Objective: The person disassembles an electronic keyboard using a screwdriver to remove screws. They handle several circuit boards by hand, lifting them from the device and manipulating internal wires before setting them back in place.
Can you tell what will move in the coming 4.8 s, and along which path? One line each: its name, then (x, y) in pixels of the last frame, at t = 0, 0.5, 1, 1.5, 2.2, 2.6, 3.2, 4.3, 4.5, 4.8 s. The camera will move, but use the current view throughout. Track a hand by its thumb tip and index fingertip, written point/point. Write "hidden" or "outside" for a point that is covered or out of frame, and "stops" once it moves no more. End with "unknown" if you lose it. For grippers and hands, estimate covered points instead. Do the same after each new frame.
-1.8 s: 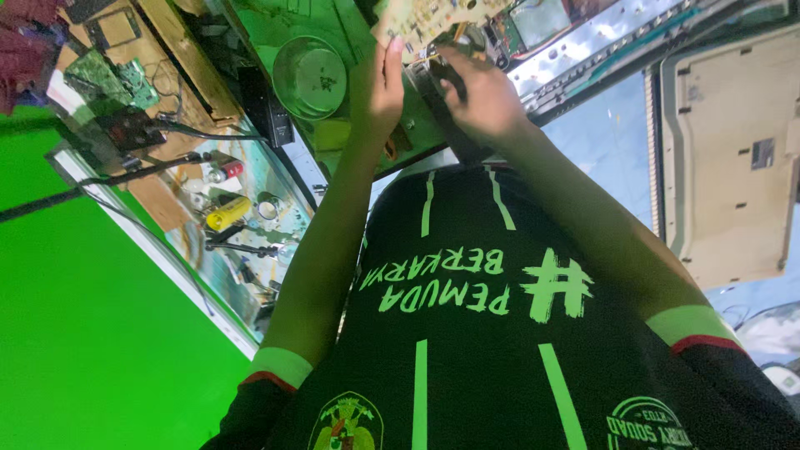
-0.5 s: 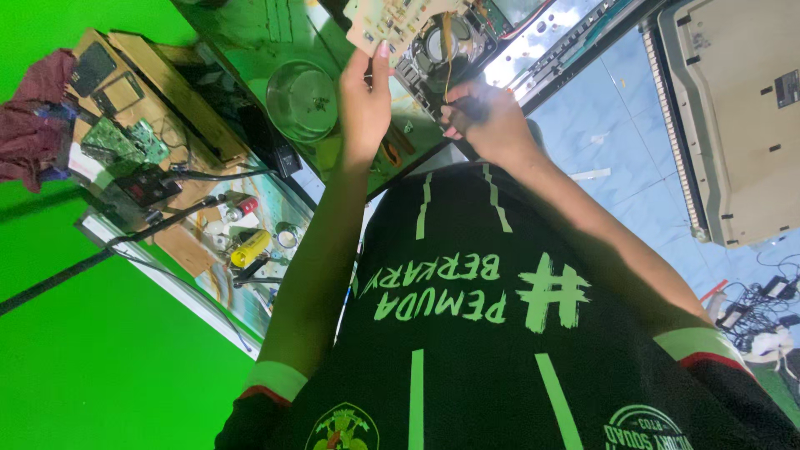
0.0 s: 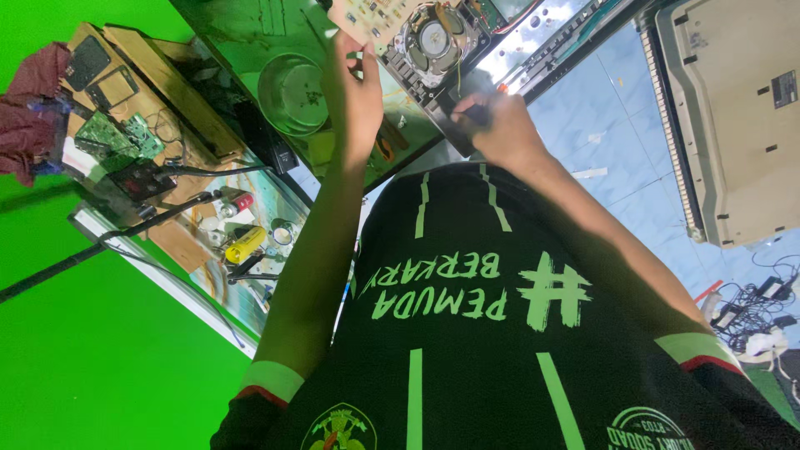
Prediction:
long green and beige circuit board: (375, 15) outside stops
left hand: (372, 49)/(359, 32) (364, 74)/(361, 79) (465, 99)/(461, 103) (484, 100)/(483, 105) (498, 103)/(490, 91) (493, 104)/(487, 92) (495, 104)/(488, 91) outside outside outside
right hand: (458, 118)/(458, 111) (506, 59)/(510, 68) (564, 18)/(572, 24) outside outside outside (610, 2)/outside outside outside outside

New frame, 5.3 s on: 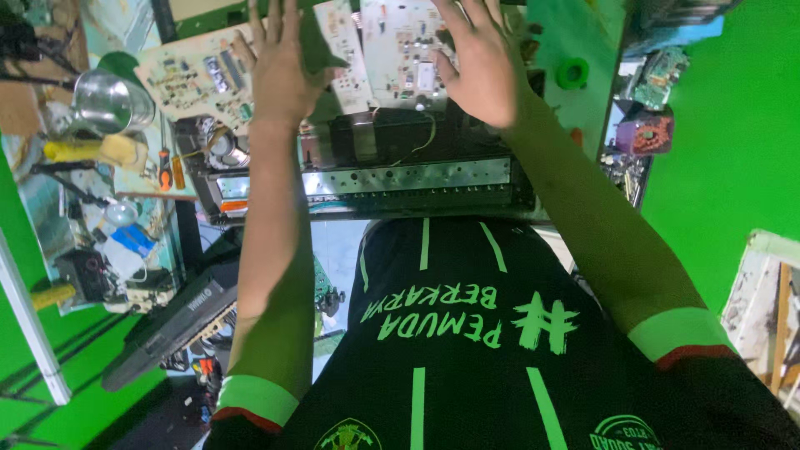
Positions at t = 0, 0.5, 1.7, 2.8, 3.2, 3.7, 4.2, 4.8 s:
long green and beige circuit board: (250, 75) (256, 71) (277, 148) (300, 151) (306, 148) (306, 148) (302, 152) (300, 156)
shorter green and beige circuit board: (444, 53) (485, 48) (496, 97) (494, 94) (500, 97) (500, 99) (495, 97) (499, 106)
left hand: (340, 74)/outside (372, 77)/outside (368, 143)/(376, 134) (293, 177)/(305, 184) (303, 162)/(316, 154) (301, 168)/(314, 156) (295, 167)/(307, 162) (296, 174)/(308, 168)
right hand: (441, 54)/outside (424, 60)/(421, 12) (446, 125)/(434, 110) (481, 140)/(481, 133) (477, 137)/(473, 126) (480, 135)/(475, 122) (480, 133)/(474, 122) (479, 145)/(473, 134)

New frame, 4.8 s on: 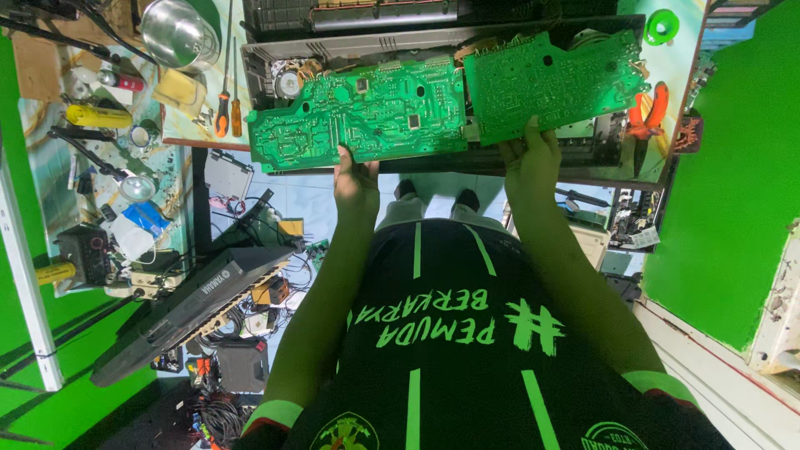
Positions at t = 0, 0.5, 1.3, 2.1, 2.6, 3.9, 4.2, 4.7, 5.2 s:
shorter green and beige circuit board: (555, 84) (555, 89) (562, 90) (562, 88) (555, 86) (518, 107) (507, 113) (485, 122) (481, 125)
left hand: (338, 148)/(350, 143) (336, 149)/(351, 140) (338, 140)/(355, 134) (355, 139)/(369, 164) (406, 155)/(404, 156) (511, 158)/(512, 119) (547, 171)/(564, 84) (539, 163)/(550, 81) (536, 169)/(549, 86)
right hand: (535, 121)/(527, 112) (534, 127)/(527, 119) (536, 130)/(533, 120) (521, 125)/(517, 120) (503, 152)/(498, 151) (593, 136)/(591, 138) (609, 120)/(609, 107) (586, 117)/(578, 96) (570, 127)/(570, 110)

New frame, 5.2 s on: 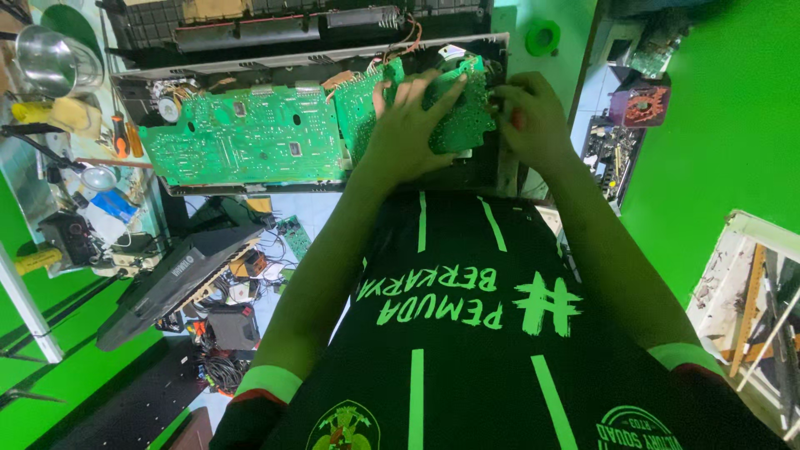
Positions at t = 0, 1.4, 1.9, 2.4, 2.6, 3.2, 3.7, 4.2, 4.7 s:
shorter green and beige circuit board: (415, 112) (409, 107) (412, 116) (414, 126) (416, 126) (421, 128) (421, 136) (424, 143) (423, 133)
left hand: (460, 165)/(463, 81) (457, 164)/(462, 91) (456, 169)/(470, 105) (455, 178)/(456, 97) (457, 178)/(459, 99) (457, 167)/(451, 91) (424, 97)/(418, 85) (438, 112)/(424, 103) (443, 102)/(424, 94)
right hand: (498, 118)/(497, 100) (492, 99)/(486, 87) (502, 110)/(496, 74) (498, 111)/(488, 69) (484, 98)/(485, 61) (487, 109)/(476, 60) (492, 116)/(474, 62) (482, 121)/(475, 73) (482, 109)/(463, 59)

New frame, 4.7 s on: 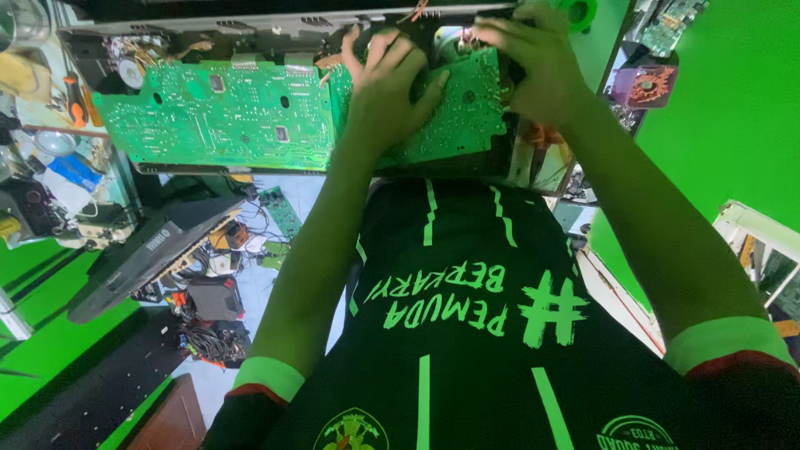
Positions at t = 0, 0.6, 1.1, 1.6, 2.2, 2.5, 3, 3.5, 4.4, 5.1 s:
left hand: (445, 76)/(425, 66) (445, 80)/(418, 62) (444, 78)/(416, 64) (443, 72)/(416, 61) (441, 75)/(415, 64) (436, 71)/(411, 62) (434, 73)/(413, 65) (441, 77)/(423, 66) (440, 69)/(431, 48) (438, 73)/(427, 56)
right hand: (486, 85)/(470, 28) (491, 90)/(498, 17) (476, 74)/(479, 28) (492, 74)/(499, 51) (494, 86)/(487, 62) (493, 94)/(492, 32) (496, 88)/(488, 69) (482, 109)/(463, 35) (477, 57)/(468, 7) (481, 88)/(466, 35)

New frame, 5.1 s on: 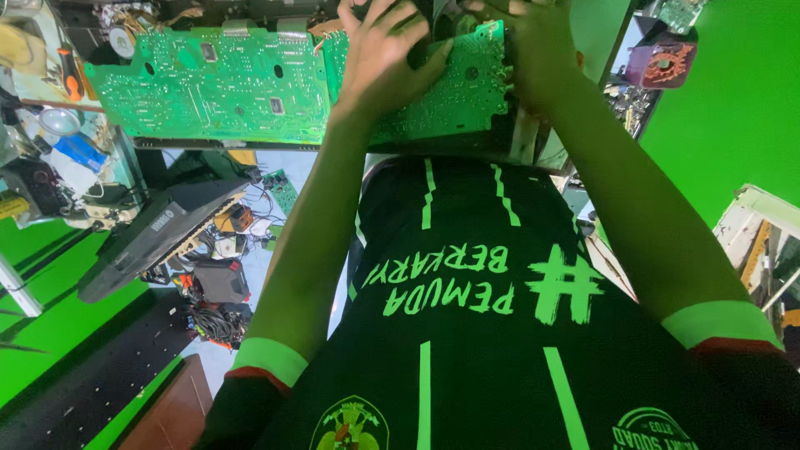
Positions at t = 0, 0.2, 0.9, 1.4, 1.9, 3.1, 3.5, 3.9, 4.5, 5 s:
shorter green and beige circuit board: (418, 85) (418, 84) (420, 83) (419, 80) (416, 86) (437, 82) (441, 84) (444, 79) (439, 82) (430, 90)
left hand: (444, 47)/(432, 28) (444, 43)/(435, 27) (454, 40)/(426, 39) (455, 47)/(435, 25) (458, 69)/(444, 19) (346, 34)/(345, 19) (338, 3)/(347, 0) (325, 22)/(329, 5) (324, 13)/outside (447, 47)/(450, 5)
right hand: (490, 63)/(474, 5) (485, 57)/(464, 2) (496, 50)/outside (502, 69)/outside (539, 85)/(524, 18) (453, 139)/(466, 38) (458, 144)/(471, 52) (462, 140)/(486, 47) (450, 148)/(484, 53) (487, 113)/(550, 59)

